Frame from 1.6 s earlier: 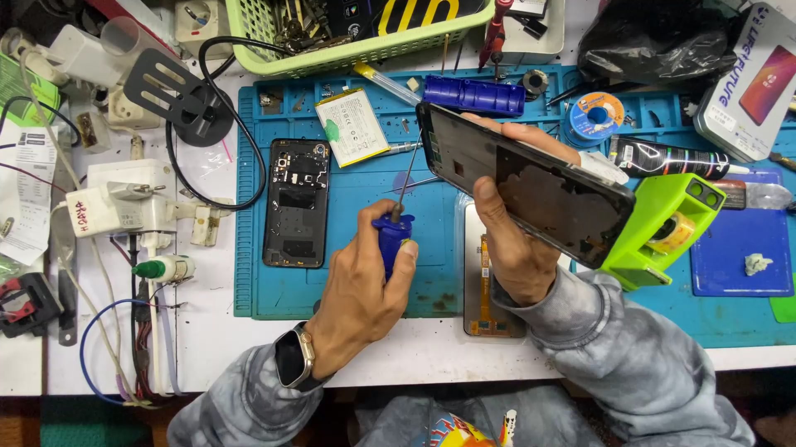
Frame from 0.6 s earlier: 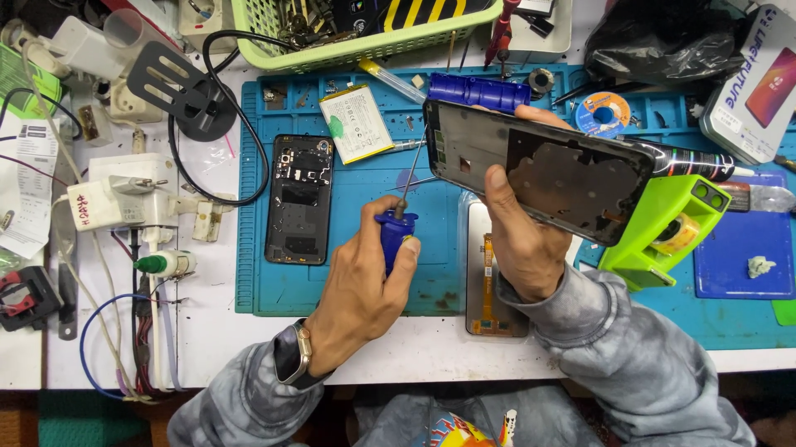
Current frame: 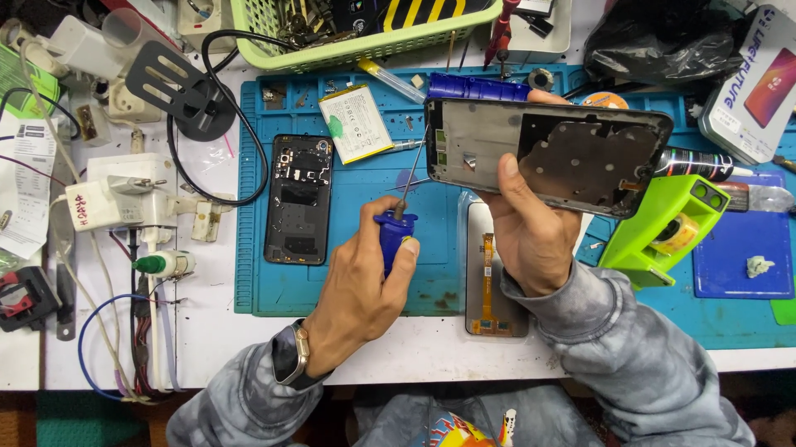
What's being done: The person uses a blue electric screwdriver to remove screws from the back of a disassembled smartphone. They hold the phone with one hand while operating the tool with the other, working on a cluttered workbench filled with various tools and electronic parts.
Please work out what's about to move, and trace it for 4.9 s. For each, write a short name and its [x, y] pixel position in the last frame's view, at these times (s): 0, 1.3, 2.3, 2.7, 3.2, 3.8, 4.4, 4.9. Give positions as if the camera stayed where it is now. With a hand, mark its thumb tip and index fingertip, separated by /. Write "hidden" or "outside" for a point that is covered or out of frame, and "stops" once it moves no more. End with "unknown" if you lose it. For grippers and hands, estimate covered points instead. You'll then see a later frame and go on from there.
blue electric screwdriver: [394, 241] [272, 187] [267, 208] stops
black and silver phone frame: [545, 159] [542, 171] [522, 189] [512, 194] [500, 200] [515, 190] [499, 209] [498, 206]
left hand: [407, 243]/[398, 210] [292, 186]/[256, 164] [383, 342]/[398, 254] [324, 311]/[328, 227] [376, 332]/[387, 275] [379, 303]/[333, 226] [411, 328]/[417, 252] [404, 331]/[402, 251]
right hand: [518, 152]/[535, 101] [516, 190]/[539, 107] [491, 206]/[508, 130] [479, 213]/[489, 140] [467, 221]/[471, 152] [507, 202]/[497, 129] [506, 205]/[474, 146] [506, 204]/[475, 144]

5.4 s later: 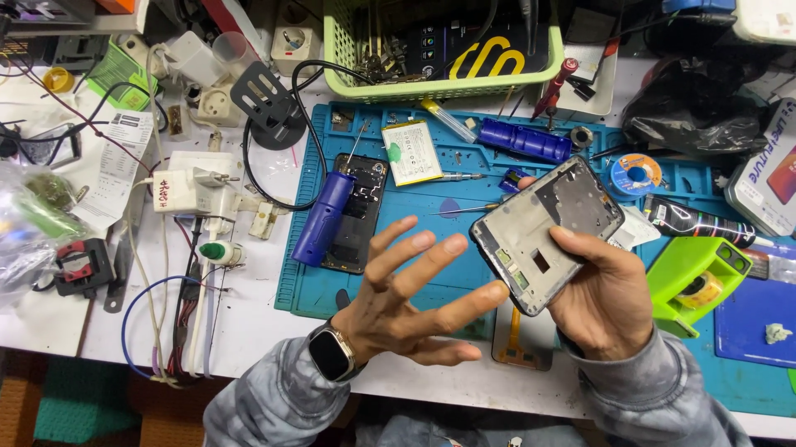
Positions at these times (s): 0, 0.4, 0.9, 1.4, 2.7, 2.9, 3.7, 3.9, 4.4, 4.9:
black and silver phone frame: [547, 233] [545, 234] [524, 236] [516, 231] [494, 250] [498, 241] [511, 262] [518, 257] [526, 266] [528, 274]
left hand: [477, 360]/[499, 291] [465, 350]/[485, 278] [469, 289]/[463, 216] [414, 221]/[435, 204] [471, 237]/[475, 194] [468, 230]/[468, 194] [490, 250]/[489, 219] [496, 241]/[497, 219] [506, 245]/[515, 231] [500, 252]/[511, 254]
right hand: [558, 232]/[532, 182] [552, 234]/[531, 181] [530, 228]/[506, 193] [515, 229]/[490, 196] [506, 262]/[495, 215] [518, 255]/[503, 212] [527, 266]/[516, 246] [536, 259]/[518, 230] [540, 271]/[526, 231] [540, 285]/[533, 238]

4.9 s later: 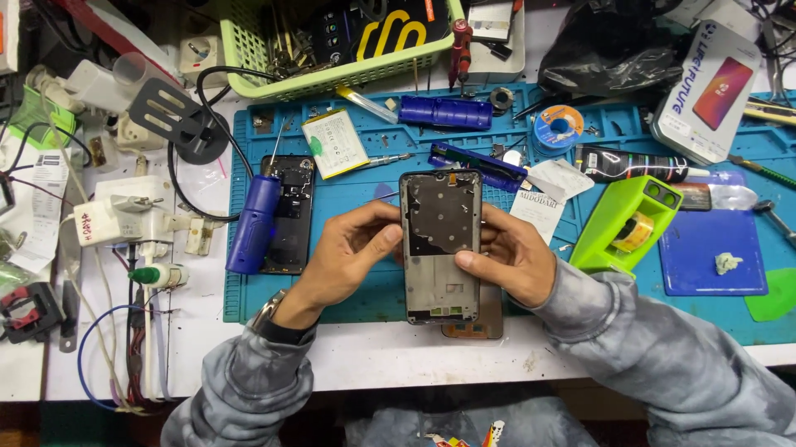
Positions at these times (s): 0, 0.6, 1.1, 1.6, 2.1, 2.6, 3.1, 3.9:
black and silver phone frame: [442, 246] [480, 207] [498, 187] [497, 186] [466, 212] [454, 201] [459, 202] [475, 201]
left hand: [404, 228]/[419, 228] [388, 246]/[394, 233] [448, 288]/[450, 268] [415, 257]/[405, 234] [385, 363]/[405, 308] [369, 347]/[413, 263] [339, 302]/[350, 247] [411, 371]/[449, 284]
right hand: [457, 254]/[447, 208] [489, 226]/[497, 177] [502, 210]/[514, 167] [506, 206]/[517, 157] [482, 227]/[484, 174] [470, 216]/[474, 162] [472, 219]/[478, 163] [477, 229]/[489, 176]

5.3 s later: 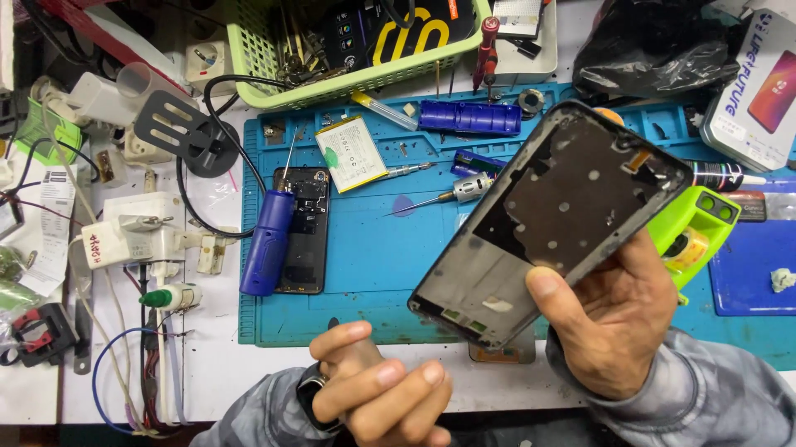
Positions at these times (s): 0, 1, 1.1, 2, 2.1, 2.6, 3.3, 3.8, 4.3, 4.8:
blue electric screwdriver: [270, 237] [270, 237] [270, 237] [229, 208] [234, 211] [314, 272] [353, 286] [358, 291] [365, 292] [367, 291]
black and silver phone frame: [549, 223] [508, 213] [497, 213] [477, 249] [476, 250] [470, 254] [476, 278] [486, 275] [483, 265] [479, 269]
left hand: outside/[446, 387] [470, 387]/[486, 289] [448, 410]/[423, 372] [242, 198]/[223, 192] [248, 197]/[241, 189] [336, 284]/[344, 255] [370, 300]/[380, 271] [374, 304]/[384, 277] [382, 307]/[392, 279] [386, 304]/[396, 280]
right hand: [541, 273]/[580, 211] [512, 244]/[526, 185] [506, 240]/[519, 183] [477, 261]/[486, 204] [475, 262]/[484, 205] [478, 263]/[478, 213] [473, 270]/[473, 208] [473, 265]/[482, 210] [473, 254]/[484, 201] [470, 263]/[476, 213]

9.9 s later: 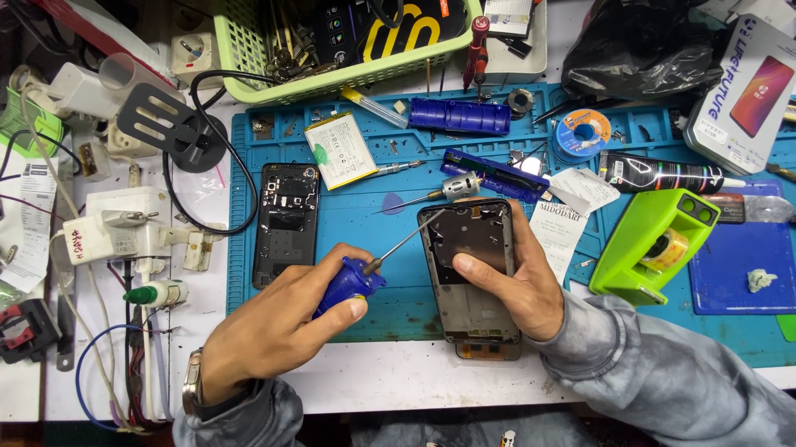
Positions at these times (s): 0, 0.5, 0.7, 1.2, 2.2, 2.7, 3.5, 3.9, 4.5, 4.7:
blue electric screwdriver: [347, 287] [354, 287] [353, 287] [353, 286] [324, 304] stops
black and silver phone frame: [470, 271] [469, 277] [470, 278] [473, 277] [486, 293] stops
left hand: [366, 298]/[376, 271] [371, 299]/[378, 276] [370, 300]/[379, 275] [373, 297]/[380, 273] [346, 319]/[352, 289] stops
right hand: [459, 258]/[470, 209] [458, 261]/[463, 212] [458, 263]/[464, 212] [461, 262]/[466, 209] [464, 281]/[449, 245] [466, 282]/[449, 258] [465, 283]/[448, 258] [464, 285]/[446, 259] [465, 284]/[442, 251] [466, 283]/[443, 251]

